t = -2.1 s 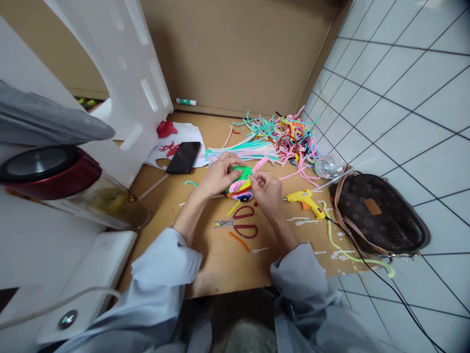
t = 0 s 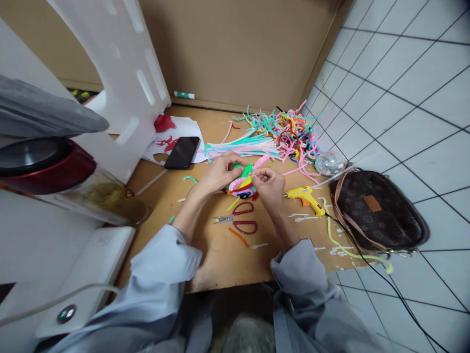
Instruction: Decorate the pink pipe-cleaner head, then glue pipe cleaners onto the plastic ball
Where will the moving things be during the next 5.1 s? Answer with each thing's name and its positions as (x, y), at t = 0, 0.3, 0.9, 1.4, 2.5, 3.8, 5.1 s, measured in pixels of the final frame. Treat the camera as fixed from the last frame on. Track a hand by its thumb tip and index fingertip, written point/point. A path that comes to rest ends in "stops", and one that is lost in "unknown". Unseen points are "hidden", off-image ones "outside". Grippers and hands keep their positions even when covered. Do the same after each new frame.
left hand: (242, 170)/(247, 168) (241, 170)/(246, 167) (240, 169)/(244, 166) (240, 171)/(246, 166) (244, 172)/(245, 173) (244, 174)/(242, 178) (244, 173)/(242, 176)

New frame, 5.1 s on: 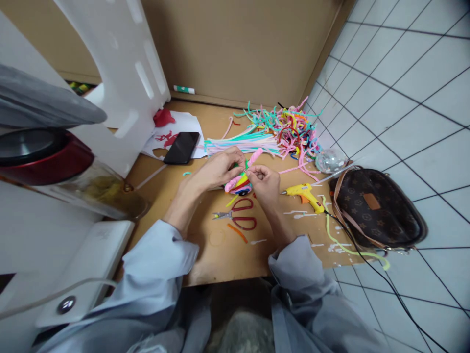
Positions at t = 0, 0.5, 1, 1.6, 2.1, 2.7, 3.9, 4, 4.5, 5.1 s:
pink pipe-cleaner pony head with rainbow mane: (239, 180) (240, 180) (238, 180) (241, 180) (239, 179) (239, 179) (232, 169) (234, 168) (234, 169) (238, 172)
left hand: (243, 169)/(242, 172) (242, 171)/(240, 173) (239, 167)/(238, 171) (242, 162)/(240, 167) (243, 158)/(241, 163) (246, 162)/(245, 163) (226, 146)/(218, 150) (226, 146)/(217, 149) (225, 148)/(218, 150) (231, 151)/(223, 153)
right hand: (247, 171)/(246, 173) (246, 171)/(246, 172) (246, 173)/(248, 172) (255, 168)/(253, 169) (250, 168)/(246, 168) (248, 170)/(245, 173) (263, 160)/(260, 165) (257, 162)/(255, 166) (254, 165)/(252, 170) (262, 161)/(258, 166)

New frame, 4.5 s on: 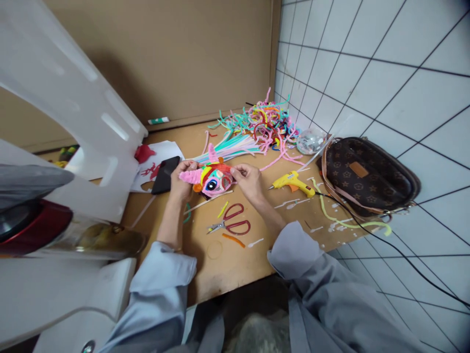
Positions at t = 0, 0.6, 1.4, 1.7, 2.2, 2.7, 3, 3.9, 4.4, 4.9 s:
pink pipe-cleaner pony head with rainbow mane: (214, 179) (215, 182) (214, 190) stops
left hand: (198, 163)/(194, 167) (201, 165)/(198, 168) (215, 173)/(212, 175) (215, 173)/(213, 177) (218, 177)/(216, 176) (215, 178)/(215, 180) (214, 175)/(213, 179) (218, 177)/(217, 180) stops
right hand: (231, 170)/(230, 175) (234, 165)/(233, 170) (220, 175)/(215, 178) (222, 174)/(218, 179) (223, 174)/(220, 180) (225, 172)/(223, 179) (231, 172)/(230, 174) (225, 176)/(228, 178) stops

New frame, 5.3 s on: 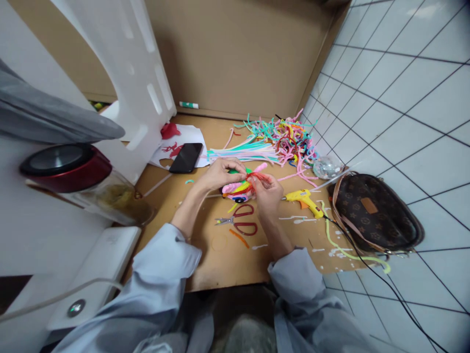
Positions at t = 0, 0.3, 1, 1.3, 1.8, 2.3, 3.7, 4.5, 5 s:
right hand: (253, 176)/(254, 177) (252, 176)/(255, 177) (254, 178)/(260, 178) (256, 180)/(258, 180) (253, 173)/(247, 168) (252, 176)/(248, 179) (252, 180)/(249, 185) stops

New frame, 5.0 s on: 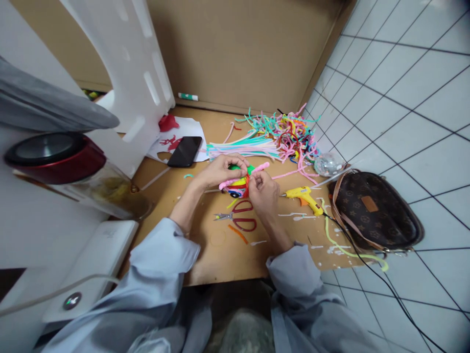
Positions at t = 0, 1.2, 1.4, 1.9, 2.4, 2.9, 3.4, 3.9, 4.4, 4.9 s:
left hand: (247, 176)/(245, 176) (248, 176)/(249, 168) (246, 175)/(246, 173) (244, 154)/(231, 154) (242, 152)/(230, 151) (248, 158)/(240, 154) (252, 170)/(245, 159) (250, 159)/(240, 155) (249, 157)/(238, 154) (222, 151)/(214, 147)
right hand: (253, 178)/(250, 183) (252, 177)/(250, 182) (252, 175)/(249, 180) (253, 176)/(247, 175) (246, 177)/(244, 171) (252, 165)/(249, 169) (247, 152)/(247, 157) (252, 175)/(246, 169) (248, 176)/(242, 173) (250, 176)/(244, 169)

